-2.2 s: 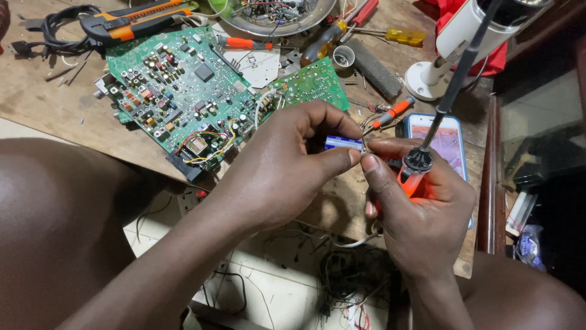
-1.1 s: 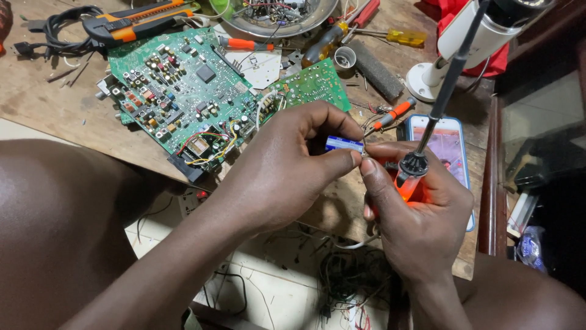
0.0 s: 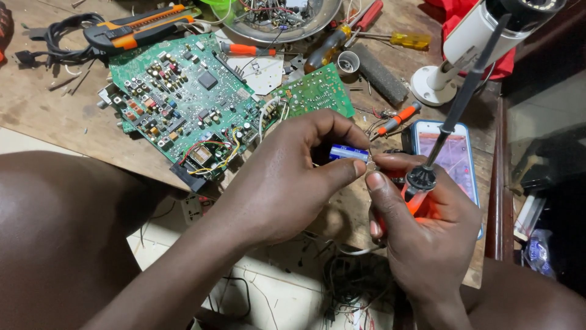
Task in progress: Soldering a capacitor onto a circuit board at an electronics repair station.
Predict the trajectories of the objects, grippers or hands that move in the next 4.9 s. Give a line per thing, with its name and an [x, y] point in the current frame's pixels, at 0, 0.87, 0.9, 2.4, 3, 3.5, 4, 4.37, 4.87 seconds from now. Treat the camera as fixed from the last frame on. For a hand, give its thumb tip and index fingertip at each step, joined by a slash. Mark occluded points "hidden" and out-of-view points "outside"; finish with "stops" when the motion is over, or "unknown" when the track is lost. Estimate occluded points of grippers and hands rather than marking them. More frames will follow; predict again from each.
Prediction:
blue cylindrical capacitor: [350, 153] [330, 133] [325, 130] [300, 115] [301, 128] [305, 126] [307, 129] [308, 129] [312, 131]
red-handled soldering iron: [420, 178] [413, 170] [412, 168] [386, 210] [392, 222] stops
left hand: [361, 159]/[365, 151] [342, 139]/[346, 128] [338, 135]/[343, 124] [298, 124]/[305, 111] [294, 141]/[311, 120] [293, 142]/[313, 118] [298, 143]/[314, 120] [303, 142]/[317, 116] [317, 154]/[319, 119]
right hand: [374, 176]/[378, 165] [374, 181]/[378, 154] [375, 182]/[378, 153] [378, 230]/[389, 264] [379, 242]/[390, 273] [383, 242]/[394, 273] [383, 243]/[396, 272] [384, 245]/[396, 274] [385, 243]/[396, 269]

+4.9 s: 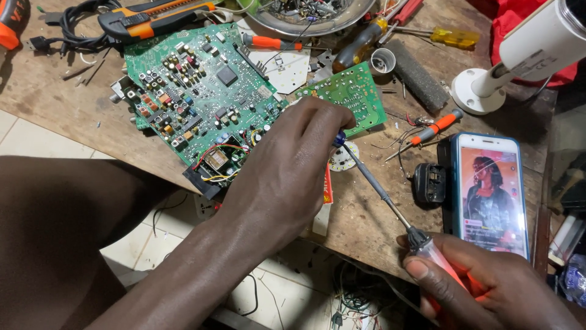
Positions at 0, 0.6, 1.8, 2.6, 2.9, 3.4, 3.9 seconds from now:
blue cylindrical capacitor: [339, 139] [343, 141] [341, 139] [325, 128] [323, 129] [321, 128] [319, 124]
left hand: [342, 164]/[349, 126] [320, 164]/[349, 126] [328, 151]/[351, 126] [336, 138]/[341, 121] [335, 138]/[341, 122] [333, 134]/[336, 118] [331, 131]/[334, 116]
right hand: [409, 263]/[420, 293] [410, 264]/[421, 294] [432, 257]/[396, 250] [426, 264]/[392, 247] [425, 264]/[393, 246] [407, 260]/[379, 242] [411, 251]/[388, 232]

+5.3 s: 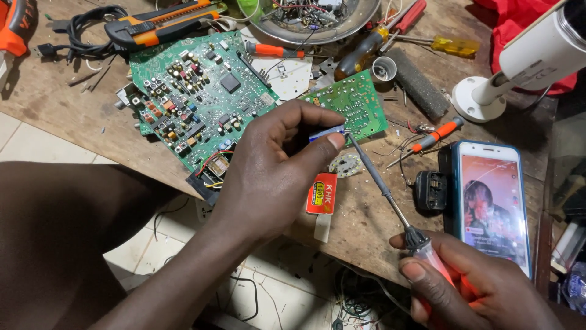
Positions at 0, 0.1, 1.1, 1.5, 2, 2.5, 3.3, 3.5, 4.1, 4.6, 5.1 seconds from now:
blue cylindrical capacitor: [326, 134] [326, 133] [321, 131] [386, 194] [387, 203] [389, 207] [389, 205] [389, 205] [385, 199] [382, 196] [337, 141]
red-handled soldering iron: [415, 238] [416, 240] [428, 234] [502, 205] [498, 217] [499, 220] [507, 216] [502, 224] [501, 224] [504, 232] [464, 232]
left hand: [340, 138]/[346, 126] [340, 138]/[346, 126] [335, 134]/[337, 120] [395, 205]/[402, 185] [392, 218]/[401, 202] [400, 218]/[403, 206] [394, 223]/[409, 202] [398, 220]/[407, 203] [394, 213]/[404, 192] [394, 208]/[400, 189] [353, 148]/[352, 131]
right hand: [427, 245]/[418, 226] [430, 244]/[423, 227] [448, 241]/[452, 231] [424, 221]/[447, 217] [416, 213]/[453, 222] [423, 211]/[460, 220] [415, 217]/[465, 224] [419, 217]/[463, 226] [420, 212]/[458, 224] [420, 216]/[453, 233] [455, 244]/[429, 226]

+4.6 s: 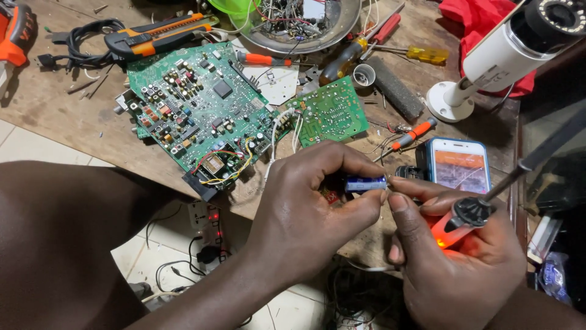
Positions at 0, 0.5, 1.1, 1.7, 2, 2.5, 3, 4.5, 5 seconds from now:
blue cylindrical capacitor: [365, 184] [323, 136] [318, 128] [320, 129] [321, 129] [321, 130] [321, 129] [318, 127] [315, 126]
red-handled soldering iron: [471, 211] [441, 218] [411, 227] stops
left hand: [375, 193]/[380, 176] [338, 142]/[336, 127] [331, 133]/[330, 120] [334, 135]/[333, 121] [334, 133]/[335, 121] [336, 136]/[334, 121] [335, 133]/[334, 120] [329, 136]/[335, 123] [330, 132]/[331, 118]
right hand: [399, 202]/[428, 214] [432, 228]/[411, 215] [418, 222]/[401, 212] [420, 226]/[404, 219] [416, 224]/[399, 218] [412, 218]/[396, 213] [411, 228]/[397, 224] [398, 226]/[385, 226] [399, 233]/[387, 234]

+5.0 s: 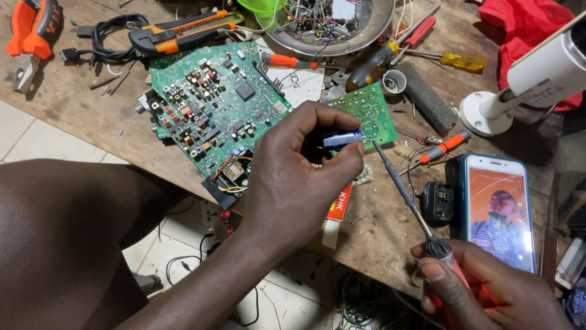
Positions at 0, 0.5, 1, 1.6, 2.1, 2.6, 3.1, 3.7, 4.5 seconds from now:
blue cylindrical capacitor: [342, 138] [343, 139] [345, 140] [349, 144] [354, 145] [359, 149] [363, 152] [364, 155] [362, 156]
red-handled soldering iron: [438, 248] [436, 249] [436, 250] [436, 252] [437, 254] [437, 255] [440, 258] [441, 262] [437, 262]
left hand: [357, 145]/[359, 131] [358, 147]/[362, 132] [360, 150]/[363, 132] [364, 151]/[364, 135] [363, 154]/[367, 137] [360, 149]/[368, 143] [360, 147]/[372, 146] stops
right hand: [421, 253]/[407, 251] [419, 257]/[406, 255] [424, 262]/[410, 262] [419, 262]/[405, 260] [421, 269]/[404, 264] [416, 269]/[398, 261] [421, 272]/[400, 261] [436, 280]/[413, 272] [425, 281]/[397, 268]

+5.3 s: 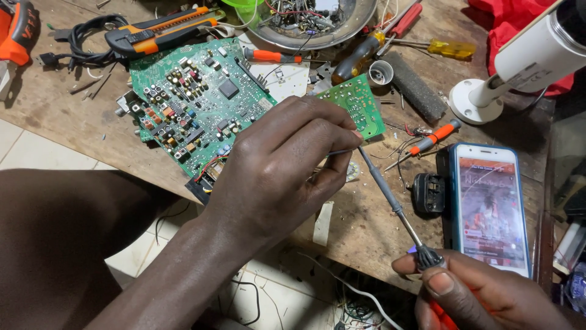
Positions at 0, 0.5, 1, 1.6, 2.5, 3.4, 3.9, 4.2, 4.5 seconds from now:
blue cylindrical capacitor: [341, 151] [340, 148] [342, 147] [339, 144] [339, 144] [337, 135] [336, 133] stops
left hand: [351, 142]/[348, 145] [345, 140]/[349, 141] [345, 136]/[349, 141] [348, 143]/[349, 137] [351, 143]/[349, 135] [352, 140]/[351, 123] [352, 140]/[349, 118] [351, 137]/[350, 119] [351, 137]/[347, 113]
right hand: [430, 279]/[393, 267] [427, 275]/[393, 264] [428, 268]/[394, 260] [413, 271]/[384, 260] [426, 279]/[397, 266] [424, 277]/[394, 266] stops

